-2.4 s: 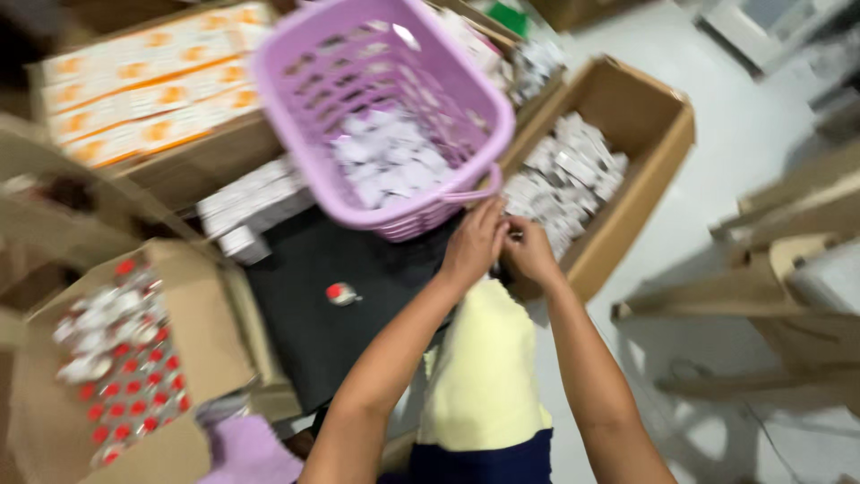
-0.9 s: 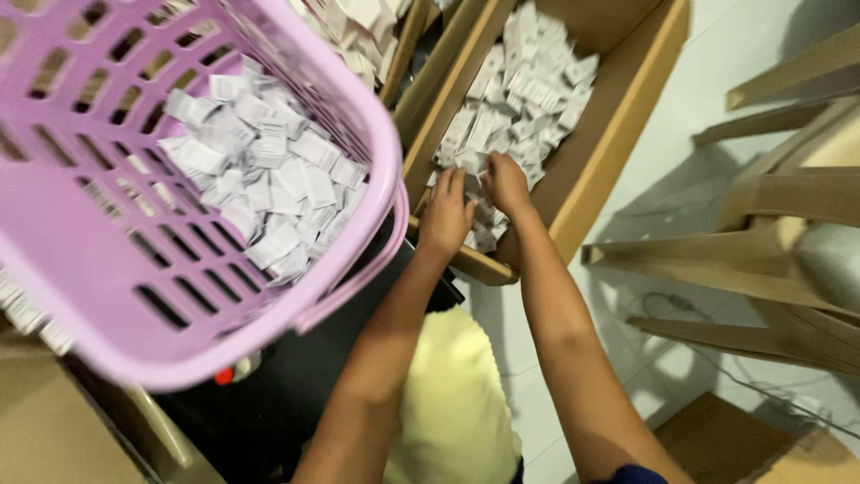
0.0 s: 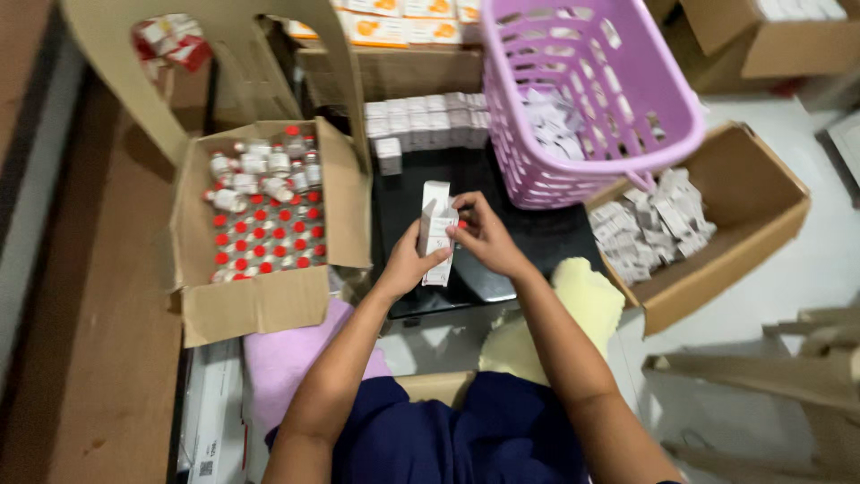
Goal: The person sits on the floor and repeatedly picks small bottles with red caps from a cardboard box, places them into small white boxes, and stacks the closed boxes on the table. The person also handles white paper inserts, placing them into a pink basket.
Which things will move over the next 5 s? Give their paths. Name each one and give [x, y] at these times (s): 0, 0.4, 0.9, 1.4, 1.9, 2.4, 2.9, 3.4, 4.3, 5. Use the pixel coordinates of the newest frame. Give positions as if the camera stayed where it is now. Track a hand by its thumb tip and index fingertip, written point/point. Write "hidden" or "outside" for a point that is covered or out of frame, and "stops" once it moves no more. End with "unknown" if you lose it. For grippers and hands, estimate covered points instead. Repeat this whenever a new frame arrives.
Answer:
small white carton: [435, 235] [417, 241] [423, 255] [426, 237] [435, 241] [412, 219] [435, 232] [433, 245] [428, 230] [421, 235]
left hand: [450, 254]/[434, 220] [427, 250]/[404, 214] [413, 244]/[397, 246] [410, 234]/[399, 235] [437, 263]/[427, 220] [416, 226]/[388, 205] [440, 250]/[429, 222] [440, 252]/[417, 223] [415, 242]/[400, 230] [544, 199]/[549, 163]
right hand: [449, 231]/[454, 208] [454, 222]/[456, 211] [450, 227]/[449, 209] [444, 238]/[447, 220] [448, 232]/[445, 226] [452, 226]/[456, 223] [449, 224]/[443, 218] [447, 238]/[447, 231] [423, 243]/[441, 220] [576, 158]/[577, 155]

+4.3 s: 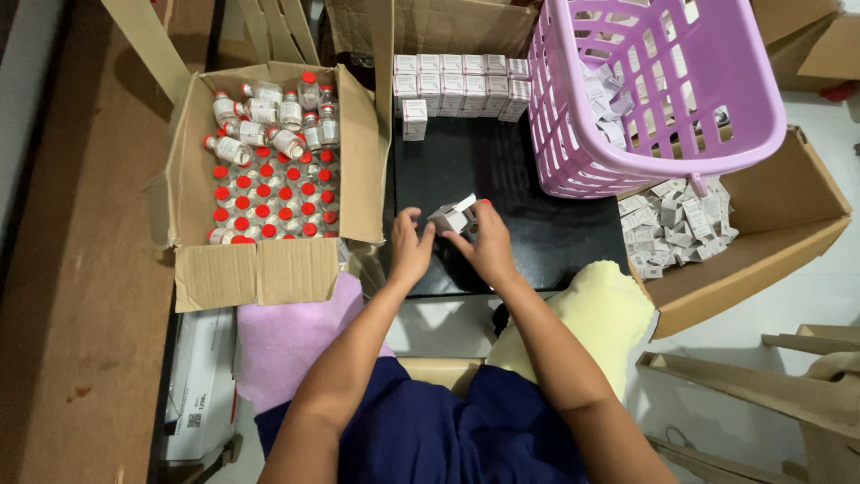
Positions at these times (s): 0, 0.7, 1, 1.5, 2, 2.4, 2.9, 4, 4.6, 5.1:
pink plastic basket: [652, 91] [666, 94] [656, 108] [653, 99] [632, 95] [653, 100] stops
small red-capped bottle: hidden [483, 214] [483, 214] [483, 214] [483, 214] [483, 214] [483, 214] [504, 230] [508, 223] [499, 220]
folded white paper insert: hidden hidden hidden hidden [634, 111] [538, 205] [514, 213] [504, 231] [494, 227] [485, 223]
left hand: [434, 228]/[420, 212] [593, 206]/[608, 167] [586, 236]/[594, 218] [558, 250]/[572, 235] [584, 186]/[590, 166] [545, 215]/[541, 202] [509, 233]/[513, 220] [502, 228]/[504, 219] [509, 222]/[499, 217] [472, 251]/[457, 233]
right hand: [445, 233]/[468, 210] [638, 162]/[640, 160] [606, 229]/[607, 216] [560, 137]/[566, 126] [666, 109]/[669, 106] [561, 195]/[559, 187] [512, 220]/[512, 205] [508, 224]/[505, 219] [500, 228]/[509, 211] [484, 228]/[503, 204]

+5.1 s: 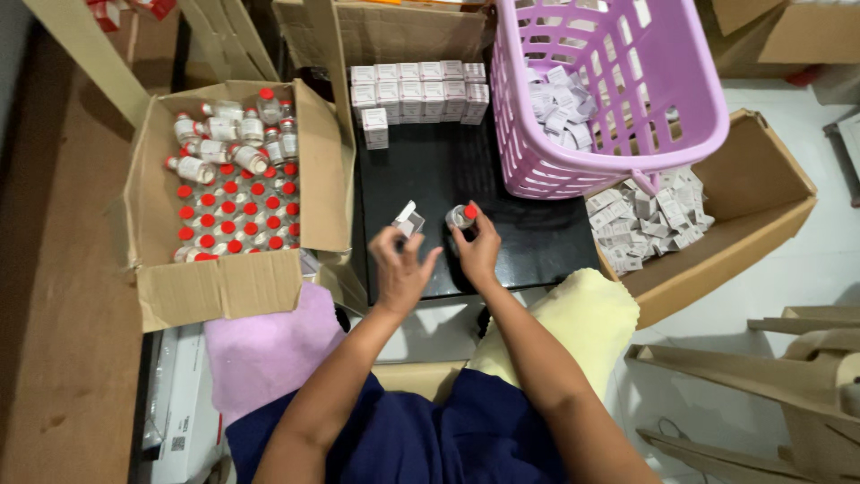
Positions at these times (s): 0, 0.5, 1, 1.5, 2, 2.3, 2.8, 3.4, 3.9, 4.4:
small red-capped bottle: [464, 216] [428, 225] [420, 217] [416, 220] [421, 227] [418, 223] hidden hidden hidden hidden
small white carton: [407, 222] [410, 233] [407, 221] [406, 224] [415, 222] [413, 220] [413, 219] [411, 219] [411, 220] [410, 200]
folded white paper insert: [453, 221] [422, 231] hidden hidden hidden hidden hidden hidden hidden hidden
left hand: [438, 249]/[419, 231] [408, 242]/[398, 216] [411, 240]/[396, 219] [412, 238]/[396, 222] [415, 245]/[408, 215] [415, 241]/[400, 210] [411, 237]/[407, 215] [410, 234]/[390, 223] [411, 236]/[400, 220] [406, 222]/[411, 203]
right hand: [453, 226]/[470, 201] [415, 246]/[414, 221] [423, 232]/[421, 201] [415, 236]/[420, 208] [426, 238]/[422, 221] [419, 233]/[422, 212] [420, 221]/[419, 215] [425, 222]/[426, 216] [424, 231]/[419, 226] [420, 220]/[416, 205]

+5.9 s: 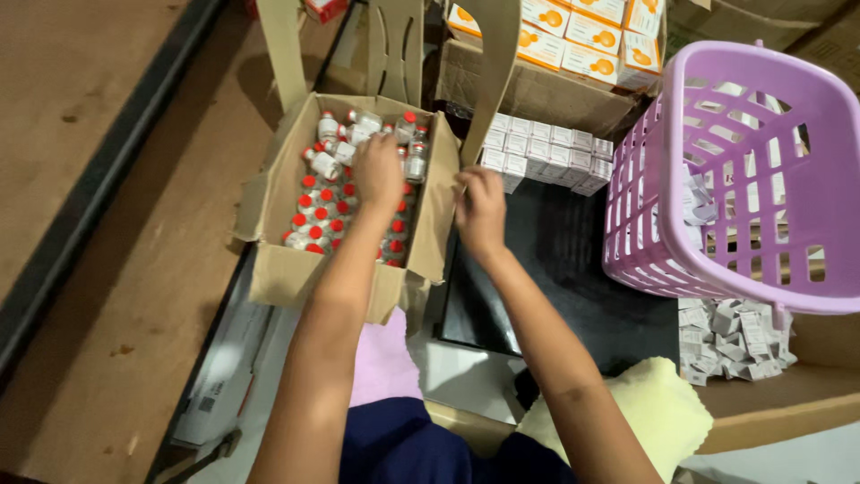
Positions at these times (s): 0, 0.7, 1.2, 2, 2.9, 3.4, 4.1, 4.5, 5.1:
small red-capped bottle: hidden [388, 150] [512, 252] [549, 255] stops
small white carton: hidden hidden hidden hidden hidden [761, 339] [559, 287] [547, 260] [550, 300]
left hand: [395, 147]/[395, 142] [404, 163]/[384, 129] [511, 262]/[512, 237] [700, 343]/[711, 330] [685, 357]/[691, 353] [733, 367]/[749, 317] [538, 279]/[514, 217] [528, 301]/[510, 246] [539, 310]/[542, 264]
right hand: [457, 190]/[460, 179] [454, 222]/[461, 207] [554, 234]/[547, 238] [692, 331]/[683, 328] [634, 330]/[635, 316] [754, 356]/[757, 345] [581, 292]/[561, 264] [535, 272]/[537, 257] [553, 286]/[549, 275]

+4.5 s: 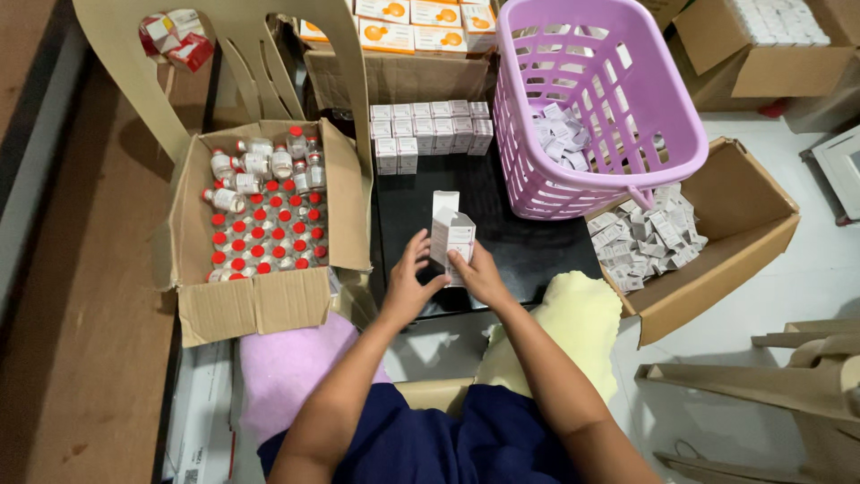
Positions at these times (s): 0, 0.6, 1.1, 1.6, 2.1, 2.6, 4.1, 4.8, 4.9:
pink plastic basket: [595, 108] [595, 108] [595, 108] [595, 108] [595, 108] [595, 108] [597, 133] [590, 134] [588, 133]
small white carton: [451, 237] [453, 266] [450, 267] [445, 275] [435, 283] [439, 257] [449, 233] stops
left hand: [447, 276]/[420, 232] [455, 281]/[448, 241] [455, 282]/[449, 245] [447, 282]/[433, 242] [440, 284]/[431, 237] [447, 275]/[436, 237] [536, 260]/[539, 244] [543, 259]/[543, 241] [543, 256]/[543, 238]
right hand: [449, 250]/[450, 237] [461, 257]/[456, 249] [461, 258]/[456, 255] [464, 257]/[460, 252] [454, 270]/[450, 262] [460, 252]/[455, 254] [548, 176]/[554, 165] [565, 188]/[550, 176] [570, 173]/[560, 164]

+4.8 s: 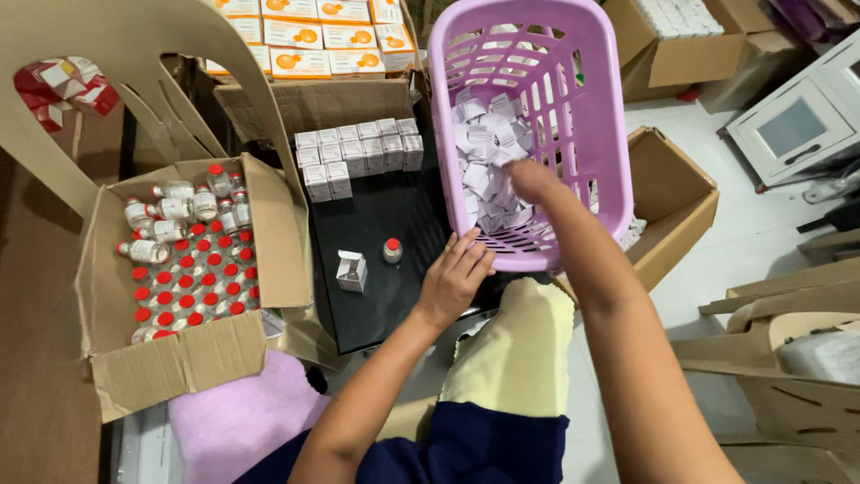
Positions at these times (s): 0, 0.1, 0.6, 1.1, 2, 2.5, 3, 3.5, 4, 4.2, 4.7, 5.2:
small red-capped bottle: [392, 250] [392, 250] [392, 250] [406, 251] [426, 252] [426, 254] [420, 257] [420, 255] [426, 256] [426, 253] [417, 244] [413, 258]
small white carton: [352, 273] [352, 273] [352, 273] [352, 273] [352, 273] [352, 273] [352, 273] [352, 273] [352, 273] [376, 243] [393, 267] [393, 268]
folded white paper insert: hidden [516, 158] [516, 192] [425, 271] [435, 257] [436, 258] [425, 264] [415, 261] [420, 259] [418, 257] [410, 247] [406, 263]
left hand: [492, 270]/[490, 252] [492, 267]/[490, 249] [488, 220]/[485, 189] [409, 264]/[411, 256] [422, 253]/[431, 243] [433, 257]/[428, 246] [424, 265]/[424, 246] [430, 262]/[410, 246] [410, 251]/[396, 230] [379, 243]/[371, 218] [398, 270]/[383, 247] [405, 277]/[390, 254]
right hand: [516, 183]/[500, 171] [519, 167]/[509, 159] [544, 190]/[543, 177] [433, 256]/[427, 254] [441, 242]/[439, 237] [437, 251]/[429, 242] [430, 253]/[425, 247] [423, 270]/[429, 244] [420, 266]/[432, 244] [418, 264]/[430, 241] [404, 259]/[404, 233] [411, 272]/[412, 242]

